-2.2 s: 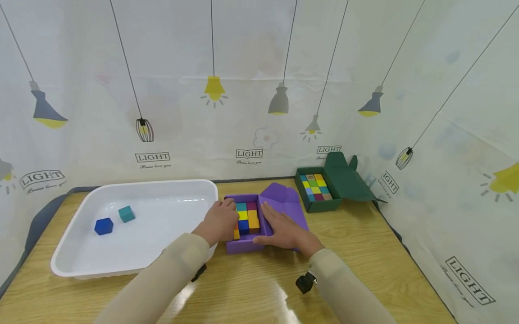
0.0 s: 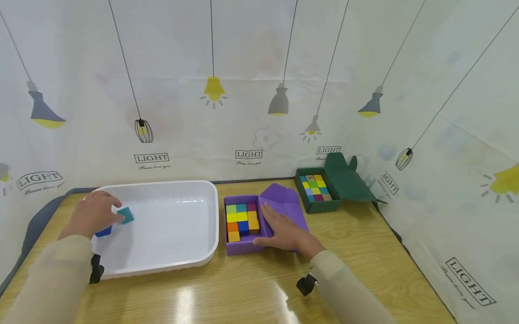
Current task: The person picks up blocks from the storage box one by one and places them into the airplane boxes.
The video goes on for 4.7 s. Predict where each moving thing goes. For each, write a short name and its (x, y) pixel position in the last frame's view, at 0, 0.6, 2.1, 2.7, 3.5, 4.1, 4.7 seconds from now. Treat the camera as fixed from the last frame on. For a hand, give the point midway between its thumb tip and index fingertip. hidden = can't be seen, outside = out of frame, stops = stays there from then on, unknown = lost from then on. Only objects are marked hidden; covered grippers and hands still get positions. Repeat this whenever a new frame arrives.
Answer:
teal cube block: (126, 215) (126, 215) (141, 208) (181, 206) (239, 215) (244, 231) (245, 233)
left hand: (130, 212) (129, 212) (146, 208) (182, 205) (239, 215) (243, 229) (242, 231)

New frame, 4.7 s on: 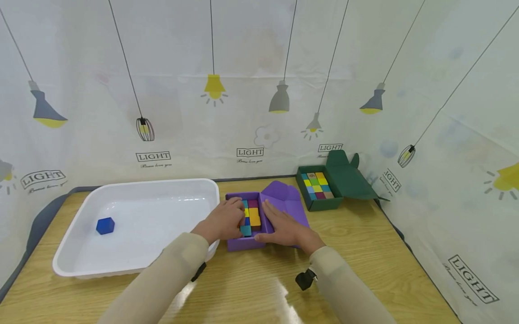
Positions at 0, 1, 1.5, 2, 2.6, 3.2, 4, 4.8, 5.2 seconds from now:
dark blue cube block: (105, 226) (105, 226) (105, 226) (105, 226) (105, 226) (105, 226) (107, 227) (125, 217) (159, 208)
left hand: (243, 228) (243, 228) (242, 229) (229, 212) (174, 202) (116, 218) (112, 224) (132, 217) (163, 208)

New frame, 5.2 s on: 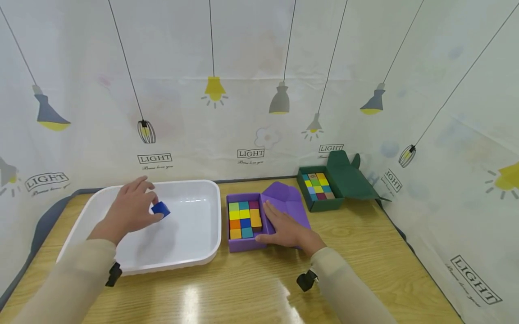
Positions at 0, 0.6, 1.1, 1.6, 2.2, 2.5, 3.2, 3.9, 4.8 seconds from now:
dark blue cube block: (161, 210) (217, 205) (252, 215) (257, 227) (257, 230) (258, 231) (257, 236) (257, 236) hidden
purple cardboard box: (262, 221) (262, 221) (262, 221) (262, 221) (262, 221) (262, 221) (262, 221) (262, 221) (269, 232)
left hand: (165, 209) (218, 204) (251, 214) (256, 227) (255, 228) (256, 228) (213, 215) (221, 233) (220, 231)

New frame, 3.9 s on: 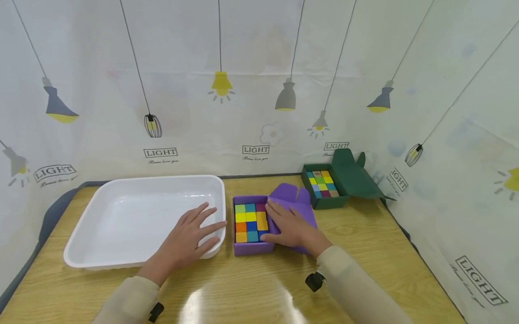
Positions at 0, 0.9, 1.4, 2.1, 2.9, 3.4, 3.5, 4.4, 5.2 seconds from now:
purple cardboard box: (269, 222) (274, 228) (274, 230) (274, 231) (274, 232) (287, 232) (291, 232) (314, 234) (335, 229)

